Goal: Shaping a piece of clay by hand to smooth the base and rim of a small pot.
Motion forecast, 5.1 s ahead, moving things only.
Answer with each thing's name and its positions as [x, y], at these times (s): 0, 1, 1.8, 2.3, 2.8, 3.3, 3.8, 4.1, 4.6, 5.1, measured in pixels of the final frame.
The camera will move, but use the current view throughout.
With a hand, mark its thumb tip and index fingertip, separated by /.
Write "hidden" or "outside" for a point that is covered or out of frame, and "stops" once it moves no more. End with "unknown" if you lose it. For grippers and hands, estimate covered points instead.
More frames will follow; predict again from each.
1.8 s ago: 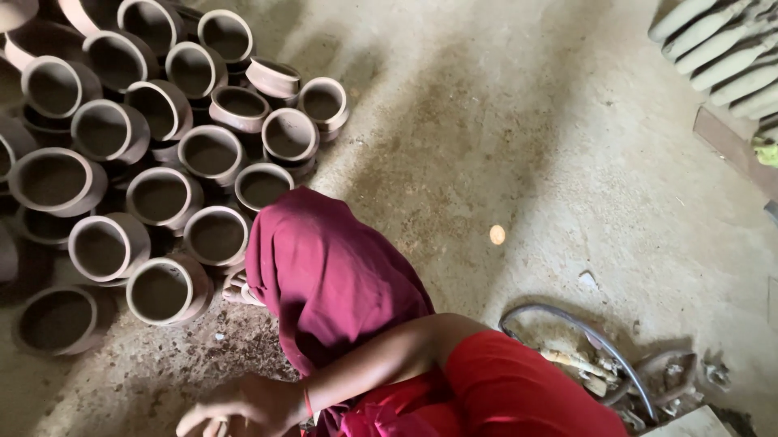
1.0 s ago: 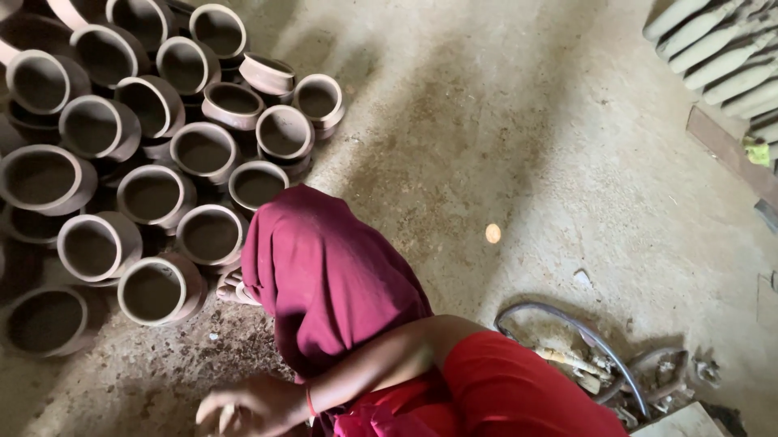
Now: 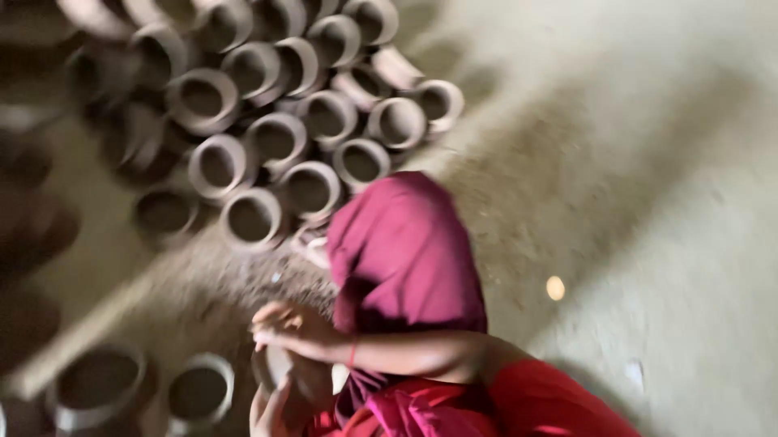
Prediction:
small grey clay pot: [289, 379] [271, 388] [262, 391] [279, 356] [241, 384] [283, 368] [263, 348] [237, 404] [265, 402] [243, 389]
small ring-shaped scraping tool: [275, 322] [233, 380] [233, 382] [222, 336] [258, 396] [237, 356] [229, 321] [167, 402] [224, 325] [202, 346]
left hand: [286, 428]/[287, 402] [306, 406]/[290, 397] [321, 377]/[287, 352] [322, 380]/[307, 366] [292, 393]/[253, 342] [340, 383]/[297, 348] [285, 401]/[266, 358] [275, 399]/[282, 364] outside/[282, 404] [284, 405]/[291, 377]
right hand: [262, 337]/[256, 335] [216, 372]/[210, 361] [232, 385]/[206, 366] [240, 353]/[253, 361] [267, 402]/[233, 378] [233, 359]/[216, 344] [244, 326]/[250, 340] [150, 398]/[130, 370] [258, 367]/[230, 348] [190, 356]/[201, 326]

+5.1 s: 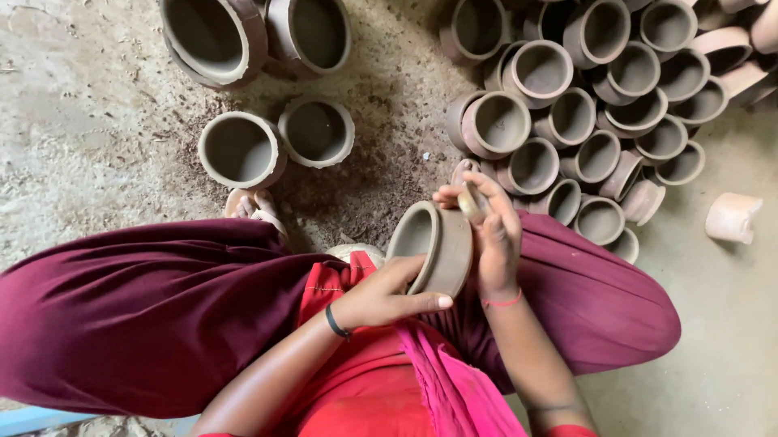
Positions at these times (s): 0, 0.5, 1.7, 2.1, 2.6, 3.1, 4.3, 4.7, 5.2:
small grey clay pot: [429, 252] [425, 257] [432, 272] [437, 290] [437, 299] [444, 251] [403, 221] [399, 222] [402, 215]
small ring-shaped scraping tool: [472, 203] [445, 276] [464, 235] [454, 266] [441, 232] [469, 197] [471, 243] [439, 240] [461, 219]
left hand: [448, 303]/[445, 285] [419, 306]/[441, 250] [420, 287]/[405, 298] [423, 337]/[435, 298] [417, 355]/[417, 331] [432, 275]/[391, 186] [375, 236]/[366, 198] [397, 246]/[381, 194] [384, 229]/[377, 189]
right hand: [498, 214]/[461, 181] [450, 306]/[457, 226] [471, 250]/[453, 197] [455, 300]/[436, 244] [448, 242]/[427, 216] [501, 198]/[463, 176] [460, 249]/[467, 221] [424, 248]/[459, 192] [435, 245]/[456, 196]

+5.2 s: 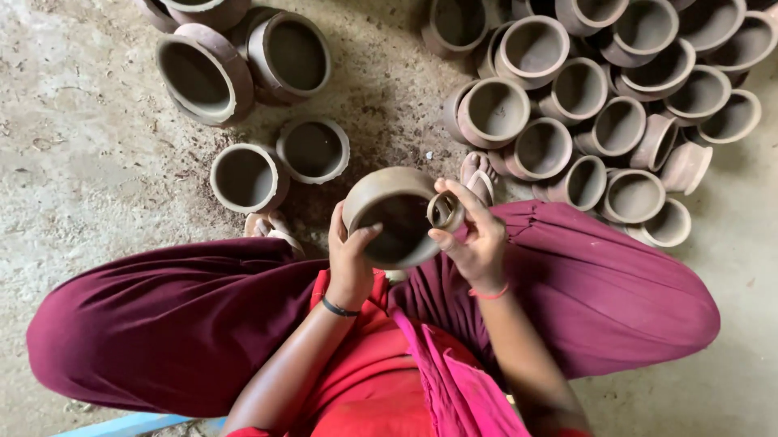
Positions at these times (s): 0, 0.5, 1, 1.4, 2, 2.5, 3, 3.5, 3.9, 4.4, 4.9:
small grey clay pot: [394, 217] [372, 187] [397, 202] [406, 157] [479, 28] [476, 17] stops
small ring-shaped scraping tool: [445, 211] [468, 213] [432, 202] [459, 215] [416, 223] [388, 228] [374, 222] [409, 195] [450, 195] [444, 185] [451, 191]
small clay pot with rough rim: [312, 149] [312, 149] [312, 149] [312, 149] [312, 149] [312, 149] [312, 149] [307, 150] [379, 187] [407, 227] [402, 228]
left hand: [379, 233]/[368, 197] [394, 214]/[406, 206] [396, 222]/[379, 181] [388, 169]/[377, 141] [476, 42]/[450, 49] [485, 77]/[474, 28] [335, 150]/[338, 127] [332, 179]/[322, 173] [348, 164]/[349, 182] [368, 207]/[371, 228] [360, 185]/[381, 199]
right hand: [422, 241]/[437, 190] [450, 218]/[460, 187] [426, 204]/[447, 146] [447, 225]/[463, 191] [412, 226]/[408, 211] [389, 222]/[384, 216] [375, 215]/[369, 210] [433, 181]/[409, 199] [474, 189]/[450, 179] [469, 183]/[433, 184] [472, 185]/[438, 187]

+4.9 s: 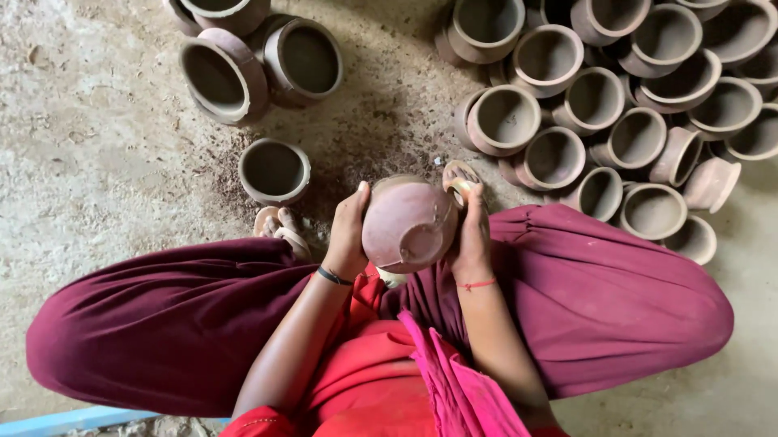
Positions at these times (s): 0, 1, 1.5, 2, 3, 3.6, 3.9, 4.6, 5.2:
small clay pot with rough rim: [408, 223] [419, 239] [422, 237] [424, 230] [422, 227] [442, 212] [425, 218] [420, 221] [418, 224]
left hand: [368, 180]/[389, 195] [379, 218]/[373, 247] [351, 210]/[379, 249] [401, 236]/[400, 200] [387, 218]/[383, 187] [395, 242]/[410, 195] [399, 249]/[405, 242] [420, 265]/[406, 263] [444, 278]/[409, 275]
right hand: [479, 184]/[446, 186] [486, 191]/[452, 185] [475, 199]/[434, 196] [487, 195]/[444, 183] [486, 196]/[436, 181] [477, 195]/[432, 184] [472, 198]/[431, 190] [464, 195]/[431, 193] [454, 191]/[424, 192]

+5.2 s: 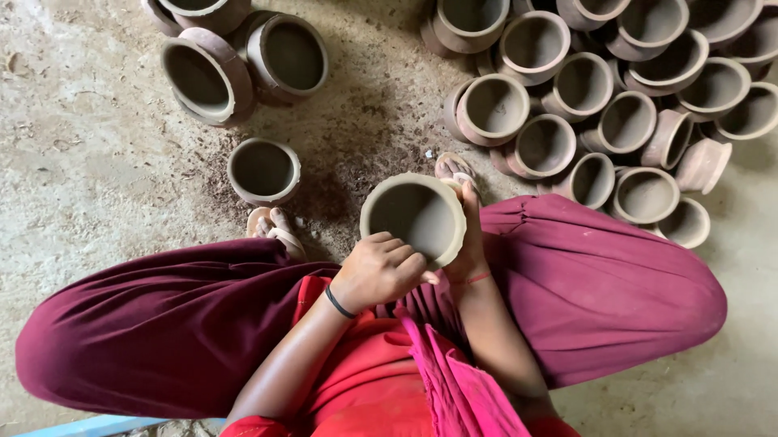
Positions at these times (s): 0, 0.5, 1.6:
small clay pot with rough rim: [412, 221] [401, 236] [408, 261]
left hand: [439, 275]/[404, 273] [390, 213]/[398, 193] [392, 214]/[401, 197]
right hand: [448, 186]/[418, 188] [455, 190]/[416, 193] [439, 204]/[403, 205]

